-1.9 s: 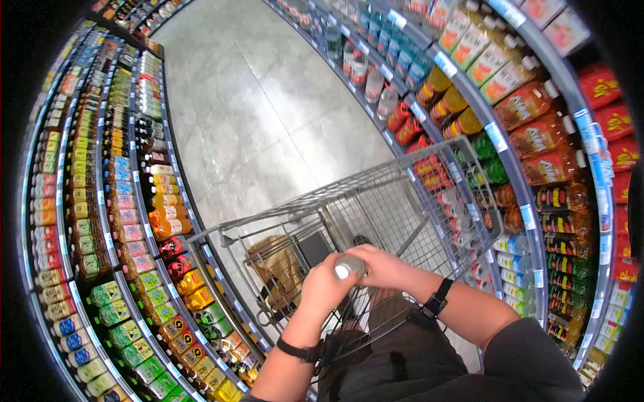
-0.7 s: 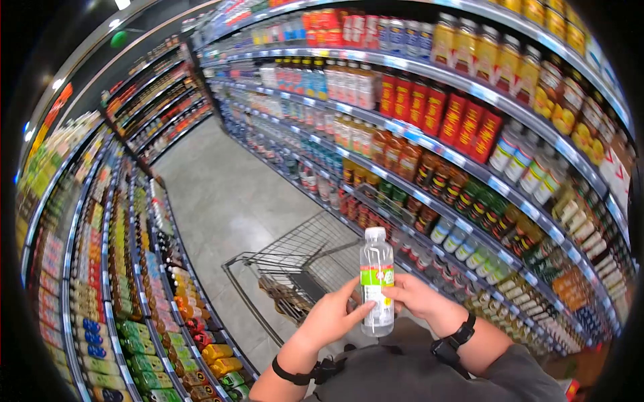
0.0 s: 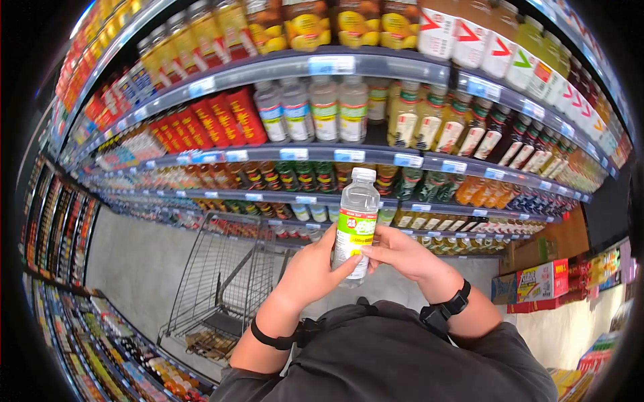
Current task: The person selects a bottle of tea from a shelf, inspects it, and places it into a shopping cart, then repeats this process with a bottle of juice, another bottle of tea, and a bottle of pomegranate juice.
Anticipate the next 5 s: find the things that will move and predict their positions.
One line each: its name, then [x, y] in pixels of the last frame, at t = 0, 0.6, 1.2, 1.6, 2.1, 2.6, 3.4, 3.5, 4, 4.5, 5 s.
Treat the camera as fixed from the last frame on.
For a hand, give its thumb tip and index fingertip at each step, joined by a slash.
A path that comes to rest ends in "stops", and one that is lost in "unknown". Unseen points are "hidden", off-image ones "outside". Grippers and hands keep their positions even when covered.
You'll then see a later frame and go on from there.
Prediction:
clear bottle with green and white label: [356, 227] [380, 174] [381, 140] [384, 143] [377, 138] [373, 128] [381, 116] stops
left hand: [357, 263]/[341, 222] [389, 205]/[376, 175] [376, 145]/[370, 117] [368, 139]/[373, 107] [380, 139]/[375, 94] [384, 134]/[374, 96] [384, 93]/[384, 86] [385, 92]/[384, 85] [382, 87]/[384, 79] [336, 183]/[335, 171] [237, 305]/[233, 302]
right hand: [364, 248]/[352, 235] [390, 198]/[398, 169] [382, 143]/[391, 116] [390, 139]/[391, 108] [387, 140]/[391, 109] [389, 140]/[396, 108] [427, 146]/[422, 126] [440, 152]/[437, 132] [497, 201]/[494, 188] [488, 232]/[483, 223] [421, 238]/[413, 230]

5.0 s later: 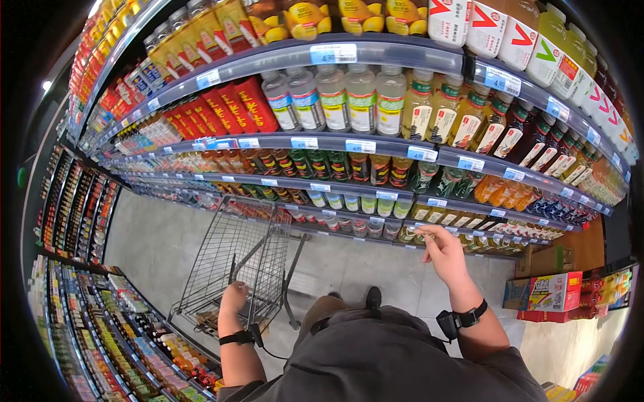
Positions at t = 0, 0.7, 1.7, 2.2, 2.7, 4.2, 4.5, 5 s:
grey wire shopping cart: [238, 263] [246, 260] [255, 268] [265, 271] [269, 272] [275, 275] [278, 276] [273, 267]
left hand: [244, 288]/[241, 285] [248, 318]/[244, 310] [267, 327]/[268, 311] [291, 336]/[290, 319] [299, 338]/[298, 321] [322, 343]/[313, 325] [332, 342]/[321, 336] [338, 298]/[330, 285]
right hand: [427, 238]/[420, 230] [376, 323]/[371, 310] [393, 389]/[391, 379] [466, 388]/[465, 378] [497, 382]/[496, 374] [520, 377]/[521, 370] [524, 371]/[525, 363] [527, 341]/[527, 333]

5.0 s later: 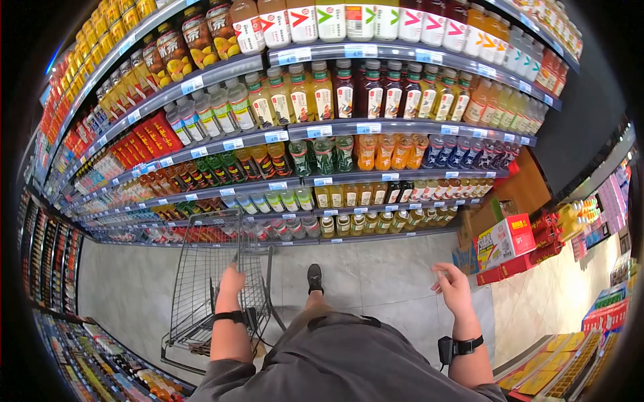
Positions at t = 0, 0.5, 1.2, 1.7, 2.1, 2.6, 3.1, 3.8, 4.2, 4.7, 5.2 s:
pale yellow tea bottle with white cap: [261, 103] [261, 103] [257, 104] [257, 103] [261, 113] [278, 168] [262, 213] [211, 306] [194, 334] [193, 330] [229, 308]
left hand: [241, 272]/[235, 264] [229, 147]/[230, 139] [255, 93]/[249, 79] [257, 93]/[249, 81] [264, 110]/[256, 94] [283, 153]/[266, 140] [244, 189]/[226, 186] [177, 311]/[174, 319] [166, 352]/[168, 355] [172, 344]/[172, 347] [217, 308]/[216, 312]
right hand: [439, 275]/[435, 267] [362, 181]/[357, 172] [260, 108]/[260, 85] [267, 107]/[263, 86] [279, 117]/[269, 100] [284, 172]/[268, 153] [292, 225]/[274, 215] [232, 298]/[224, 295] [192, 313]/[198, 318] [188, 309]/[195, 316] [227, 303]/[232, 306]

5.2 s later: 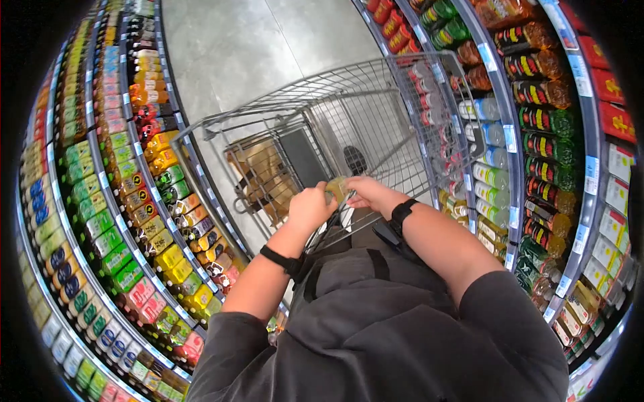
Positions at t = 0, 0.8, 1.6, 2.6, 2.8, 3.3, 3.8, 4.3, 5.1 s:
left hand: [334, 199]/[324, 187] [344, 196]/[335, 186] [295, 193]/[293, 181] [248, 304]/[244, 286] [295, 308]/[296, 290] [486, 323]/[499, 311] [524, 335]/[534, 329] [552, 328]/[561, 322] [587, 318]/[591, 311]
right hand: [344, 184]/[341, 183] [341, 193]/[341, 197] [370, 170]/[368, 171] [432, 285]/[429, 271] [450, 307]/[449, 295] [489, 347]/[491, 339] [500, 360]/[504, 353] [527, 361]/[539, 350] [564, 349]/[585, 331]

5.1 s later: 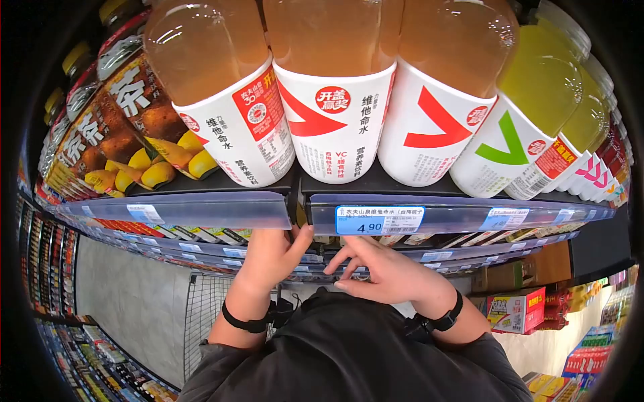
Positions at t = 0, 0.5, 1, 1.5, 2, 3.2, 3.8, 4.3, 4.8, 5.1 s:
pale yellow tea bottle with white cap: [302, 235] [305, 228] [339, 322] [358, 367] outside outside outside outside [202, 391] [225, 381]
left hand: [311, 228]/[296, 224] [323, 240]/[302, 219] [362, 329]/[348, 319] [384, 388]/[371, 383] outside outside outside outside [188, 399]/[183, 398] [205, 386]/[206, 391]
right hand: [341, 287]/[330, 225] [354, 297]/[338, 234] [379, 345]/[354, 307] [373, 380]/[352, 353] outside/[313, 398] outside outside [186, 393]/[163, 395] [206, 388]/[202, 381] [222, 368]/[228, 371]

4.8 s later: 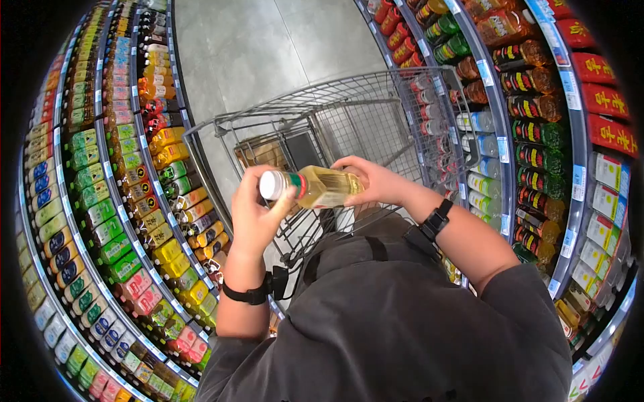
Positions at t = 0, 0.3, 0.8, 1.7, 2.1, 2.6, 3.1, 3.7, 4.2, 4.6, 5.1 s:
pale yellow tea bottle with white cap: [317, 187] [323, 179] [334, 169] [339, 174] [338, 177] [338, 177] [338, 177] [338, 177] hidden hidden hidden
left hand: [297, 191]/[278, 174] [308, 168]/[294, 169] [336, 169]/[327, 170] [343, 176]/[331, 174] [324, 179]/[321, 171] [232, 254]/[229, 240] [248, 281]/[246, 268] [333, 290]/[337, 273] [455, 327]/[462, 316] [487, 336]/[494, 326] [509, 331]/[517, 324]
right hand: [344, 201]/[331, 172] [346, 166]/[337, 168] [339, 181]/[340, 171] [349, 182]/[349, 172] [391, 172]/[386, 161] [390, 212]/[385, 207] [411, 282]/[410, 274] [436, 321]/[437, 314] [453, 351]/[454, 347] [470, 363]/[473, 359] [495, 355]/[500, 349]

